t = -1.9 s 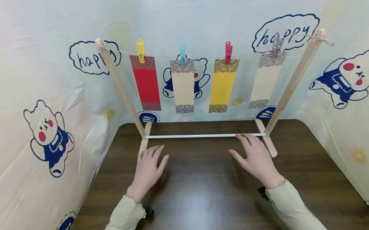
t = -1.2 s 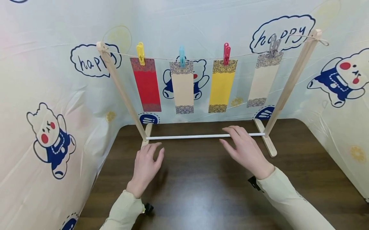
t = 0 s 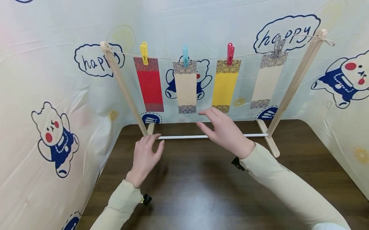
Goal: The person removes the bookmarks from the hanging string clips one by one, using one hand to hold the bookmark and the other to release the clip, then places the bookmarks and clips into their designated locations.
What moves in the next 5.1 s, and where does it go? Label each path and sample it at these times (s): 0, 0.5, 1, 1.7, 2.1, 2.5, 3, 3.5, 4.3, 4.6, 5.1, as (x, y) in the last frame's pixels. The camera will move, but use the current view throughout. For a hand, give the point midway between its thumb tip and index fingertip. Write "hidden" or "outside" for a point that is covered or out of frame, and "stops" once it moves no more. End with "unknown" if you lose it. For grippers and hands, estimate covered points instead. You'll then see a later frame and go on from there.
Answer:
left hand: (156, 139) (153, 132) (146, 124) (139, 113) (139, 107) (139, 103) stops
right hand: (192, 120) (183, 111) (172, 101) (162, 86) (157, 73) (147, 60) (141, 52) (139, 49) (136, 49) (136, 51) (137, 53)

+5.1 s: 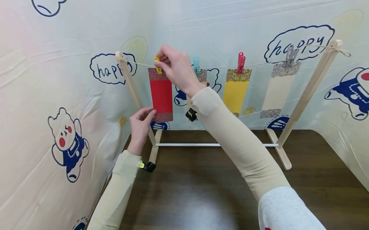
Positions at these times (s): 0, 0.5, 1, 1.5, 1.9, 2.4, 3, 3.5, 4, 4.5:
red bookmark: (161, 95) (161, 96) (160, 96) (159, 98) (158, 101) (158, 105) (157, 106) (158, 110) (158, 113) (158, 115)
yellow clothespin: (158, 65) (158, 63) (158, 60) (161, 61) (163, 64) (168, 70) (174, 77) (183, 83) (200, 93) (211, 98)
left hand: (150, 109) (149, 110) (147, 111) (147, 114) (146, 116) (146, 119) (145, 121) (145, 125) (145, 128) (147, 130)
right hand: (149, 61) (151, 61) (150, 58) (154, 59) (158, 65) (162, 74) (166, 80) (176, 86) (194, 95) (206, 100)

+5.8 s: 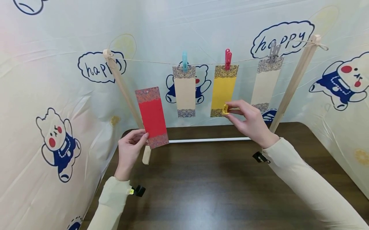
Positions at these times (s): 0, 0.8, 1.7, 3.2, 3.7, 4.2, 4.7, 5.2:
red bookmark: (152, 118) (158, 124) (160, 133) (161, 138) (160, 143) (162, 147) (164, 152) (163, 156)
yellow clothespin: (225, 109) (236, 118) (244, 123) (257, 132) (262, 134) (265, 138) (265, 142) (266, 144)
left hand: (142, 133) (146, 138) (149, 146) (150, 152) (148, 156) (149, 160) (151, 163) (150, 167)
right hand: (221, 112) (231, 120) (240, 126) (253, 135) (258, 137) (261, 142) (262, 145) (262, 146)

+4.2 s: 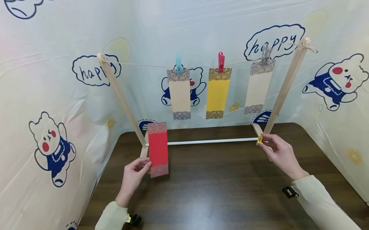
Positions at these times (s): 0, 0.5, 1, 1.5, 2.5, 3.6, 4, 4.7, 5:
red bookmark: (158, 149) (160, 154) (159, 158) (157, 162) (155, 169) stops
yellow clothespin: (260, 139) (260, 143) (261, 144) (261, 145) (259, 147) (258, 148) (258, 148) (257, 156) (257, 159)
left hand: (145, 162) (146, 166) (146, 170) (144, 174) (142, 177) (140, 178) (140, 172) (142, 170) (143, 170)
right hand: (256, 142) (257, 146) (257, 147) (256, 147) (254, 150) (253, 150) (253, 151) (251, 156) (251, 159)

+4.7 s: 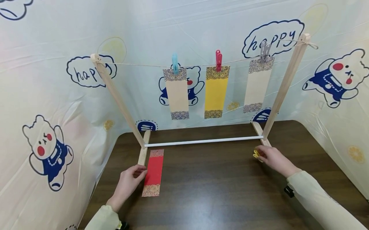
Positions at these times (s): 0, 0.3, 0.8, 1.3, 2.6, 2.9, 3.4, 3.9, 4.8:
left hand: (141, 171) (142, 171) (142, 171) (145, 170) (153, 164) (154, 161) (158, 157) (159, 154) (162, 146)
right hand: (251, 155) (251, 158) (251, 160) (249, 155) (239, 152) (237, 150) (232, 147) (228, 144) (218, 137)

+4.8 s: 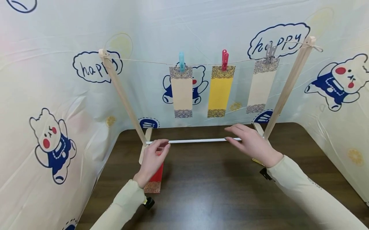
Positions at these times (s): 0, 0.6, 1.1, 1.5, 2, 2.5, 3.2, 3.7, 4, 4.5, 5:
left hand: (164, 144) (166, 141) (166, 137) (168, 134) (165, 130) (166, 123) (168, 114) (169, 109) (170, 107) stops
right hand: (221, 136) (213, 131) (209, 124) (206, 118) (201, 106) (197, 93) (191, 75) (185, 61) (180, 59) (177, 58) (175, 58)

